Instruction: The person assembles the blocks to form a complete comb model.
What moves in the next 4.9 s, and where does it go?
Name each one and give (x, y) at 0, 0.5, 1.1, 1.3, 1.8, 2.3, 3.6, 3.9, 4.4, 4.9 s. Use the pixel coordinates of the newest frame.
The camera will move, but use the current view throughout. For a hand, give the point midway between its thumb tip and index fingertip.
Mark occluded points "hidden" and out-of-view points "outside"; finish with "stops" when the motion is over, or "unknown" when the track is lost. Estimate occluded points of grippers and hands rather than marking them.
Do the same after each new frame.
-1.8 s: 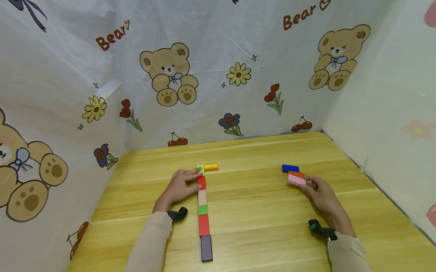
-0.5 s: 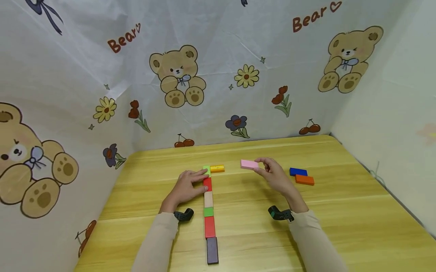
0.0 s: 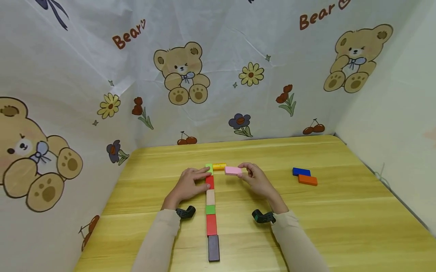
pink rectangular block: (234, 171) (225, 178) (222, 181) stops
right hand: (241, 172) (233, 178) (229, 181) (229, 182) (229, 181) (237, 175) (310, 172) (314, 176) (313, 180) (313, 180)

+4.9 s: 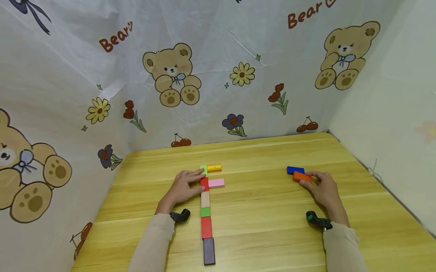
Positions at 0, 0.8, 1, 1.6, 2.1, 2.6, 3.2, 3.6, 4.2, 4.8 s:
orange rectangular block: (302, 178) (294, 167) (284, 163) (247, 165) (225, 184) (219, 196) stops
right hand: (307, 178) (300, 168) (288, 166) (252, 168) (228, 187) (222, 197) (222, 200) (222, 200) (224, 193) (251, 163)

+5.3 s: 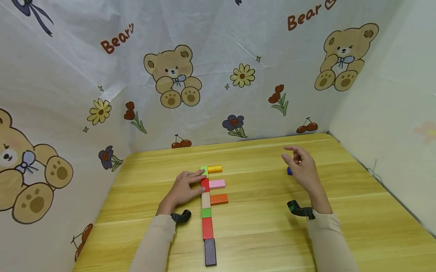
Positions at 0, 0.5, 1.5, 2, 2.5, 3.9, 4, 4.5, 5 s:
blue rectangular block: (290, 172) (290, 172) (290, 172) (296, 171) (297, 171) (280, 164) (275, 165) (256, 173) (234, 194)
right hand: (286, 152) (304, 156) (305, 169) (304, 171) (304, 170) (289, 165) (285, 166) (265, 175) (242, 195)

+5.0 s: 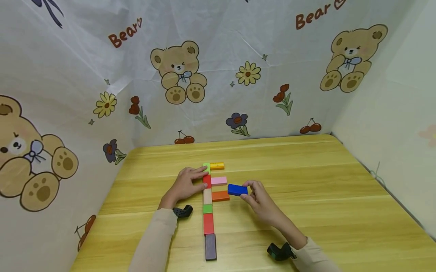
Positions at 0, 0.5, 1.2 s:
blue rectangular block: (238, 190) (223, 207) (222, 215)
right hand: (245, 193) (231, 207) (229, 216)

